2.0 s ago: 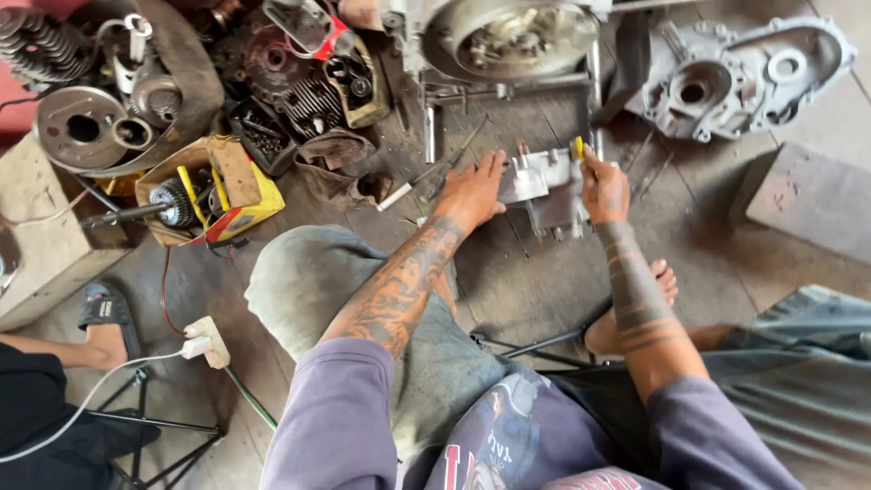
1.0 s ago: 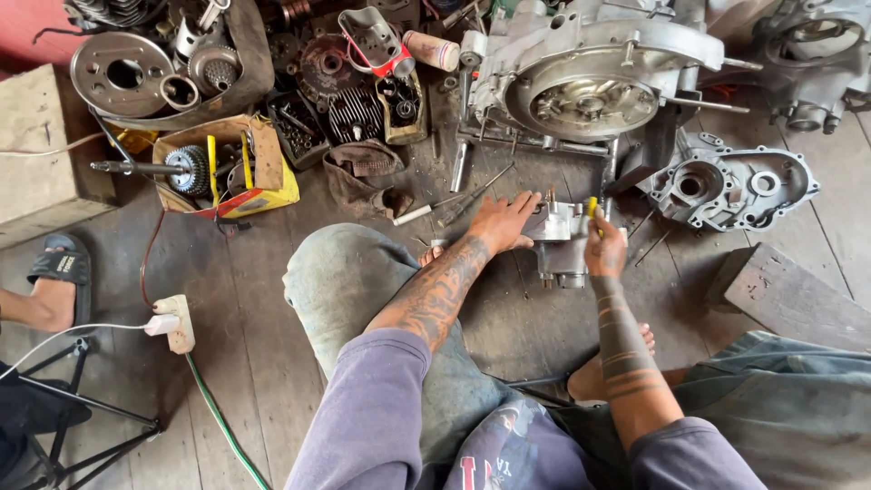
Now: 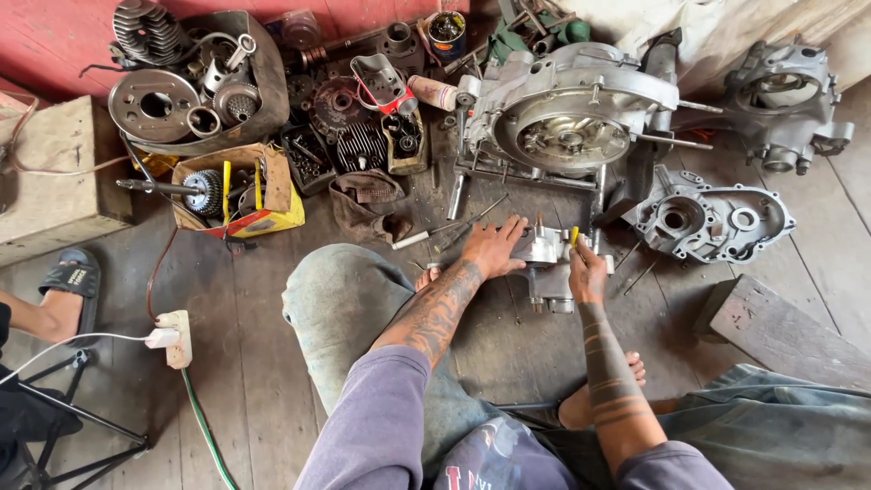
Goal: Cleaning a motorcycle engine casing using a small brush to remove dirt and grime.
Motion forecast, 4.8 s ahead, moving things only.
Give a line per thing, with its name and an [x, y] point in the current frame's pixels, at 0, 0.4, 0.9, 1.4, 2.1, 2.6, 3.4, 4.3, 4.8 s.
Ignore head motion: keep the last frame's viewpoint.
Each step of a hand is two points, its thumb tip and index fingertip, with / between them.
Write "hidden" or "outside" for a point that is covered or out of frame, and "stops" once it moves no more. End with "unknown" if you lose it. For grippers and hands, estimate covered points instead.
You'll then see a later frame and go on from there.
right hand: [572, 247]/[577, 234] [577, 248]/[580, 236] [579, 250]/[579, 238] [582, 251]/[585, 240] [582, 253]/[584, 241] [575, 254]/[577, 241] [577, 257]/[579, 244] [578, 259]/[581, 243] [571, 263]/[574, 252]

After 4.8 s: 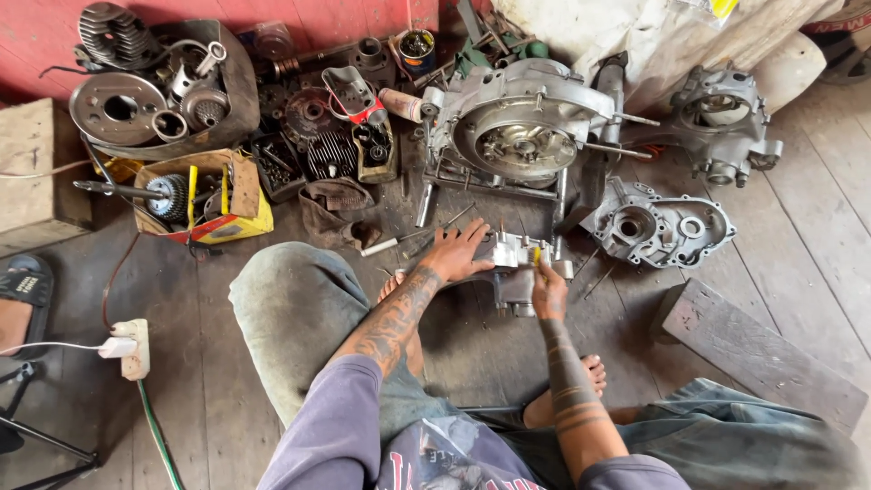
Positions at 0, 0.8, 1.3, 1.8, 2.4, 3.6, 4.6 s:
small yellow-handled brush: [538, 256] [552, 274] [524, 257] [539, 254] [538, 262] [544, 258] [546, 253]
right hand: [535, 268]/[538, 257] [551, 289]/[554, 271] [526, 274]/[528, 256] [539, 269]/[539, 254] [538, 275]/[541, 260] [544, 274]/[544, 259] [544, 267]/[545, 254]

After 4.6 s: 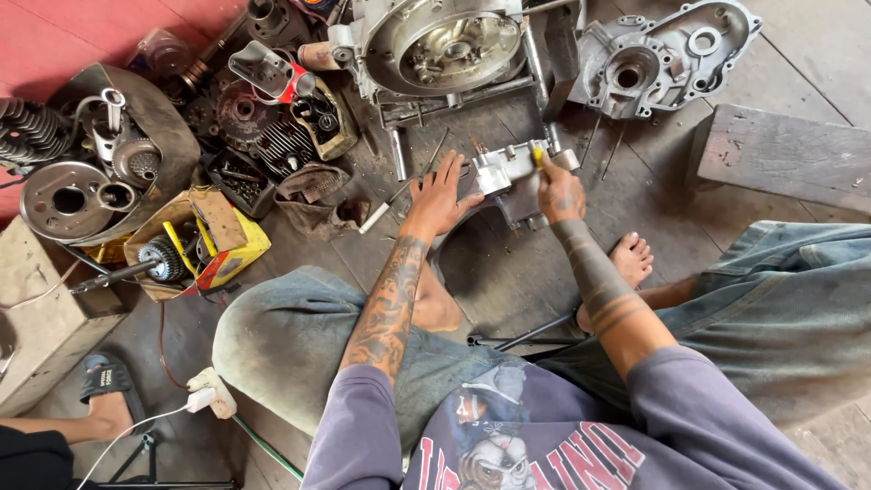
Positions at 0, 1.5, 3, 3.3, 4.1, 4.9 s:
small yellow-handled brush: [538, 157] [550, 166] [516, 175] [525, 170] [536, 168] [515, 172]
right hand: [540, 173]/[538, 157] [554, 178]/[551, 161] [524, 192]/[518, 174] [534, 182]/[529, 165] [538, 181]/[535, 167] [521, 190]/[516, 170]

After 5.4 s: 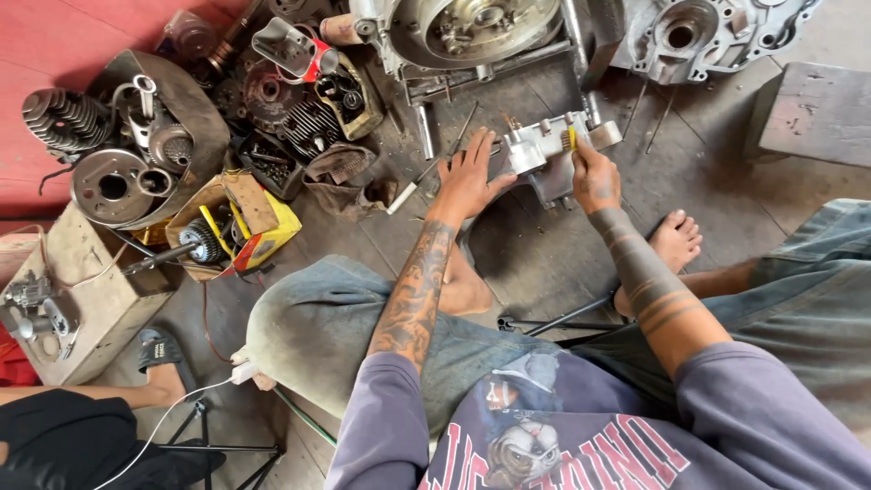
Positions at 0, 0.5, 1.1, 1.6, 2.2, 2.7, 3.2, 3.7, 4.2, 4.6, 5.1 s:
small yellow-handled brush: [573, 142] [560, 147] [582, 143] [573, 161] [561, 189] [553, 200] [581, 191] [586, 188] [598, 183] [607, 194] [607, 186]
right hand: [575, 157]/[574, 137] [565, 163]/[563, 143] [588, 163]/[583, 145] [580, 176]/[575, 159] [566, 201]/[557, 190] [556, 208]/[548, 197] [580, 198]/[579, 188] [583, 193]/[583, 183] [594, 191]/[594, 182] [611, 200]/[610, 190] [610, 195]/[608, 186]

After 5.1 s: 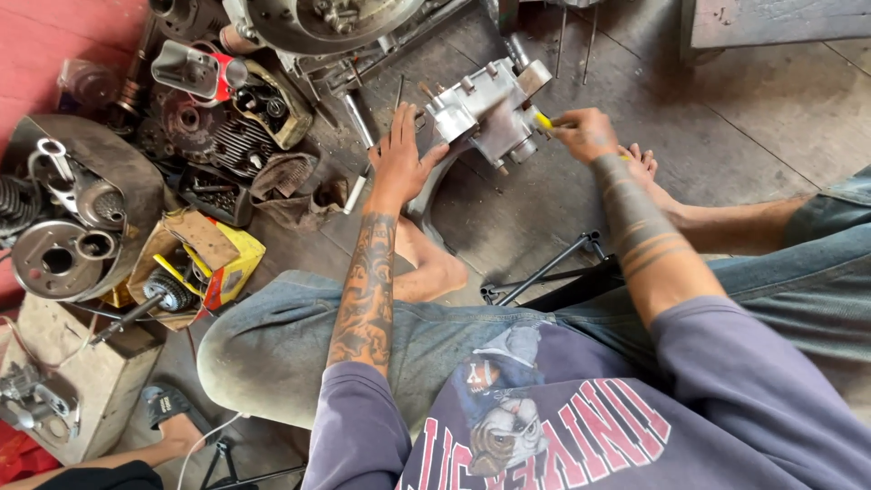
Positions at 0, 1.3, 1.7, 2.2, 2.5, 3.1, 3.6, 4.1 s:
small yellow-handled brush: [550, 125] [547, 122] [556, 115] [585, 117] [573, 101] [566, 95] [562, 98] [557, 98]
right hand: [555, 133]/[552, 124] [559, 129]/[550, 123] [565, 122]/[555, 114] [591, 121]/[582, 112] [572, 107]/[561, 101] [578, 95]/[556, 96] [572, 102]/[550, 103] [572, 98]/[549, 103]

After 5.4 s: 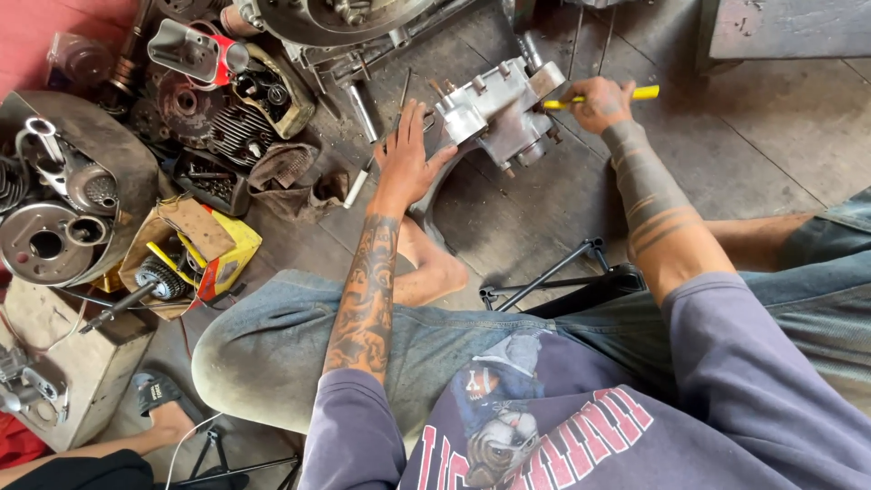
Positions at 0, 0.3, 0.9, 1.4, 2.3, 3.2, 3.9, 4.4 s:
small yellow-handled brush: [574, 101] [591, 105] [555, 125] [518, 141] [538, 111] [530, 119] [519, 128] [538, 113]
left hand: [454, 149]/[419, 106] [453, 150]/[419, 107] [453, 143]/[421, 105] [456, 141]/[422, 103] [457, 135]/[422, 95] [439, 132]/[405, 95] [441, 122]/[402, 90] [435, 127]/[400, 96]
right hand: [582, 104]/[565, 104] [593, 105]/[593, 109] [556, 128]/[549, 126] [521, 139]/[509, 138] [538, 119]/[534, 109] [533, 131]/[535, 122] [518, 134]/[516, 127] [540, 124]/[540, 115]

